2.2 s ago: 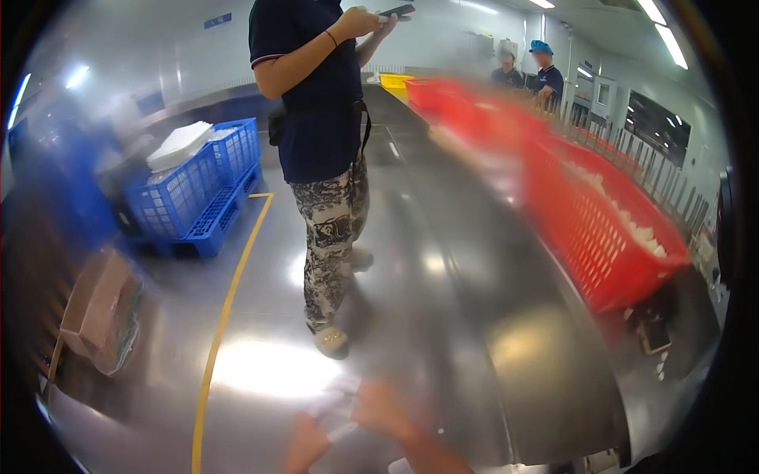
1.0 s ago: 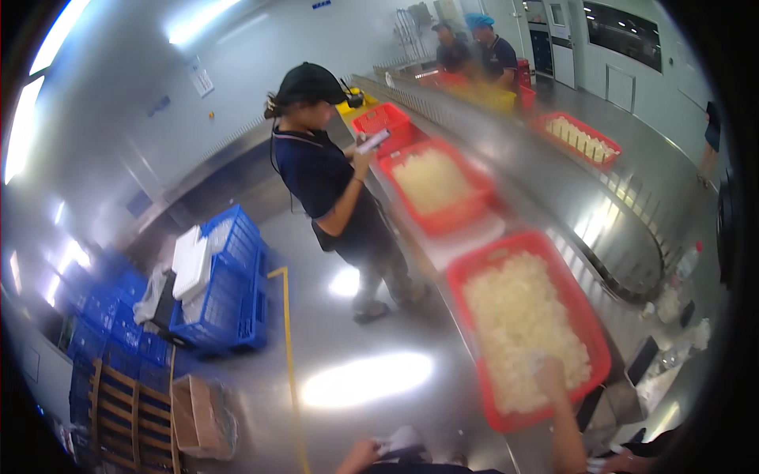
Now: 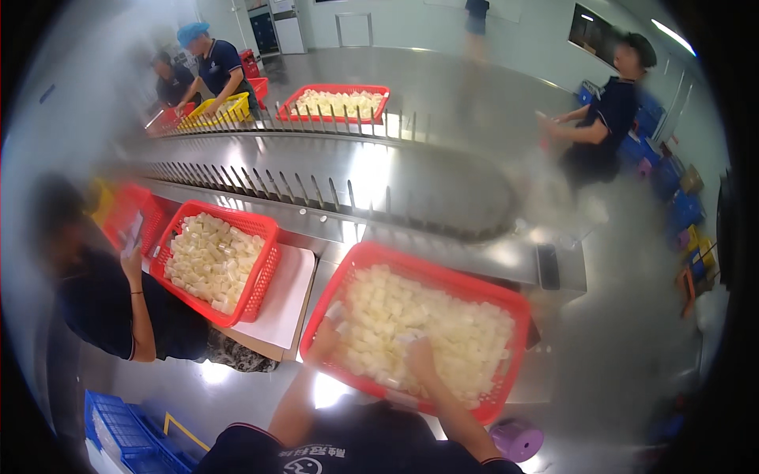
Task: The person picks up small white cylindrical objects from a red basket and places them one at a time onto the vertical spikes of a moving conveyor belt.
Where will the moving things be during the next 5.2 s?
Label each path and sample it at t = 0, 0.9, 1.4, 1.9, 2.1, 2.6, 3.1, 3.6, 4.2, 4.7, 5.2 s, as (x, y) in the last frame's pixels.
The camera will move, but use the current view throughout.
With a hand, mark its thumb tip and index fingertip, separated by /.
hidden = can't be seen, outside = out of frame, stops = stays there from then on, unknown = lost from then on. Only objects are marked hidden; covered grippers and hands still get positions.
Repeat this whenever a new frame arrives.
smartphone with avocado-pattern case: (533, 333) (533, 333) (533, 333) (533, 333) (533, 333) (533, 333) (522, 319) (511, 323) (558, 357) (555, 355) (550, 364)
left hand: (347, 327)/(339, 305) (360, 347)/(351, 325) (360, 340)/(360, 320) (379, 336)/(378, 326) (391, 337)/(389, 326) (381, 336)/(381, 322) (372, 343)/(367, 333) (384, 346)/(381, 333) (378, 334)/(378, 321) stops
right hand: (407, 351)/(400, 338) (384, 343)/(386, 330) (408, 327)/(411, 315) (411, 324)/(412, 314) (422, 319)/(421, 310) (427, 318)/(419, 309) (532, 330)/(539, 325) (506, 339)/(522, 325) (571, 384)/(551, 330) (568, 370)/(534, 326) (571, 395)/(534, 338)

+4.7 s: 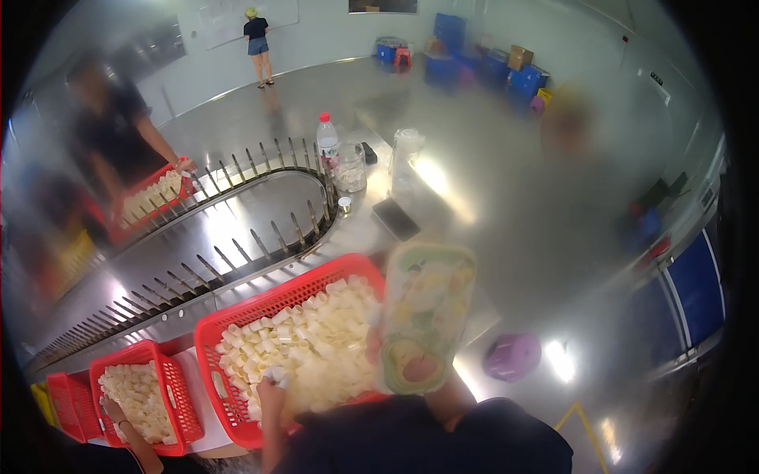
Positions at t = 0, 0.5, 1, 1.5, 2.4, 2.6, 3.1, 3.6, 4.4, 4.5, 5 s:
smartphone with avocado-pattern case: (425, 318) (420, 333) (414, 322) (398, 308) (344, 268) (360, 256) (435, 211) (426, 204) (415, 193) (422, 197) (422, 197)
right hand: (454, 324)/(369, 307) (481, 348)/(367, 326) (473, 328)/(364, 317) (444, 314)/(354, 301) (331, 299)/(370, 241) (346, 282)/(384, 233) (431, 230)/(451, 203) (424, 220)/(438, 210) (405, 203)/(421, 194) (393, 212)/(405, 194) (395, 218)/(392, 202)

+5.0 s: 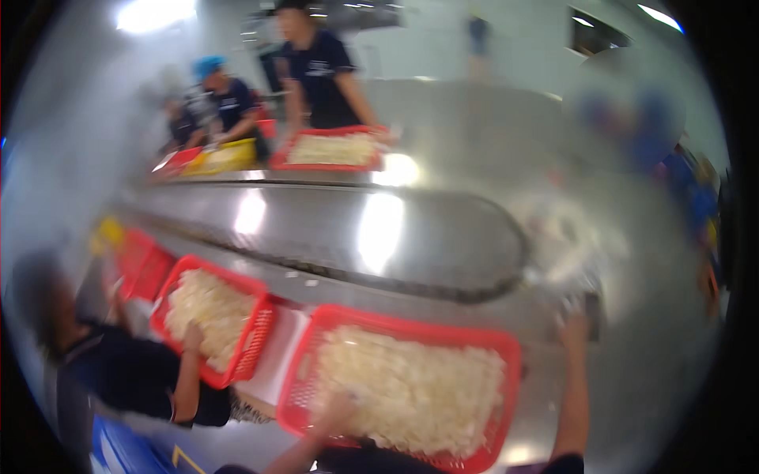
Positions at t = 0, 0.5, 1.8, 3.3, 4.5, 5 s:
left hand: (363, 399)/(359, 392) (370, 395)/(366, 383) (374, 386)/(368, 375) (372, 403)/(365, 376) (394, 394)/(388, 378) (391, 372)/(382, 350)
right hand: (558, 315)/(565, 298) (549, 313)/(559, 292) (390, 404)/(393, 396) (389, 396)/(392, 379) (402, 373)/(401, 367) (391, 357)/(389, 336)

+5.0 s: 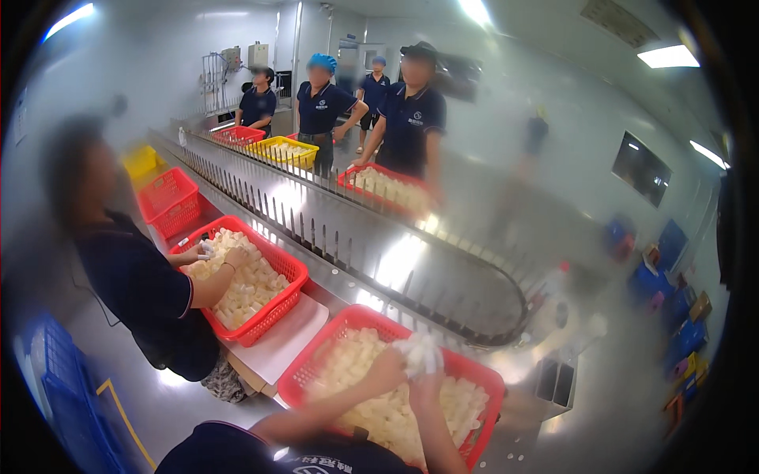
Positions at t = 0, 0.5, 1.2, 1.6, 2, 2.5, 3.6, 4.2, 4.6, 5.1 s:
left hand: (419, 366)/(418, 349) (378, 388)/(386, 373) (408, 372)/(410, 365) (386, 354)/(384, 348) (370, 385)/(365, 380) (370, 392)/(361, 387) (375, 395)/(372, 387) (374, 410)/(376, 400) (365, 404)/(367, 393) (372, 391)/(372, 389)
right hand: (428, 353)/(427, 340) (417, 369)/(409, 363) (410, 370)/(402, 365) (435, 373)/(432, 377) (426, 381)/(420, 384) (408, 386)/(401, 388) (390, 398)/(386, 397) (387, 407)/(393, 398) (379, 403)/(384, 397) (384, 398)/(385, 396)

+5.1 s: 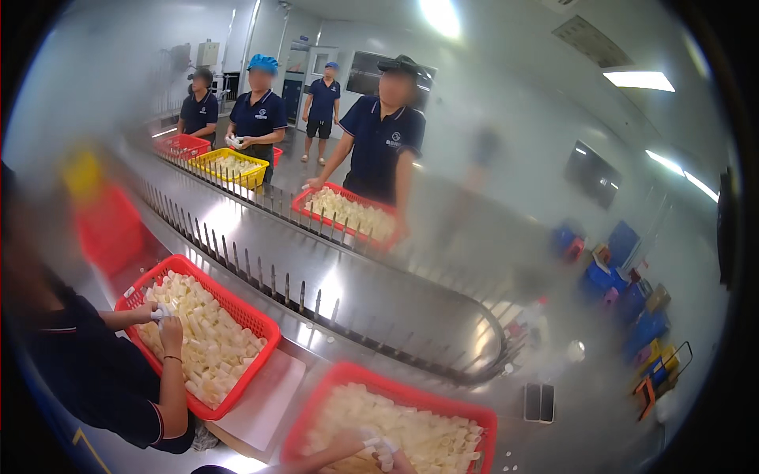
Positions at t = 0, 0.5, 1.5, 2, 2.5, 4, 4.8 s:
small white cylinder: hidden hidden (455, 372) (456, 383) (410, 401) hidden hidden
small white cylinder: hidden hidden (485, 380) (498, 396) (433, 406) hidden hidden
left hand: (372, 442)/(369, 437) (376, 445)/(377, 440) (454, 390)/(459, 375) (452, 399)/(454, 389) (414, 418)/(415, 403) (370, 441)/(371, 440) (380, 459)/(378, 451)
right hand: (382, 444)/(381, 440) (385, 447)/(381, 445) (470, 397)/(476, 381) (503, 412)/(482, 399) (432, 412)/(424, 412) (381, 451)/(379, 446) (398, 452)/(395, 447)

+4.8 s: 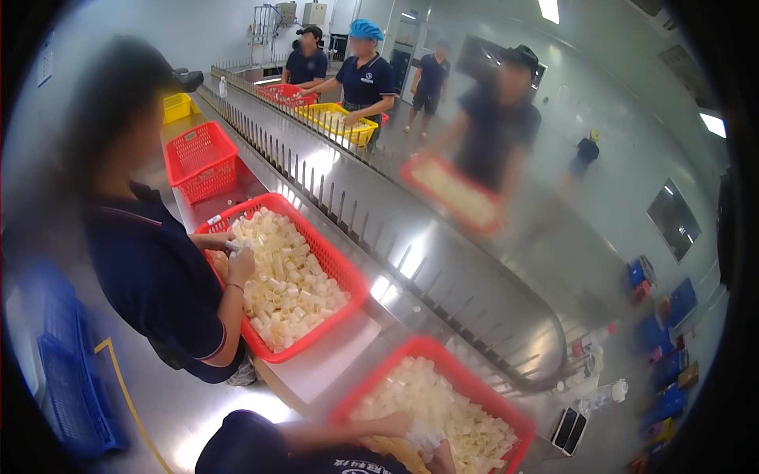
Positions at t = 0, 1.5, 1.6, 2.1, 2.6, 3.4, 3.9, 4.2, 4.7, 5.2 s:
left hand: (416, 440)/(416, 430) (413, 436)/(414, 432) (413, 437)/(415, 432) (410, 437)/(411, 434) (416, 435)/(416, 432) (408, 436)/(407, 434) (409, 406)/(411, 405) (403, 414)/(404, 413) (410, 413)/(410, 413) (416, 419)/(416, 411)
right hand: (431, 437)/(429, 432) (421, 428)/(421, 423) (423, 428)/(423, 424) (425, 432)/(428, 425) (426, 427)/(426, 421) (417, 435)/(416, 430) (423, 433)/(423, 428) (444, 431)/(440, 427) (451, 431)/(447, 430) (454, 410)/(451, 405)

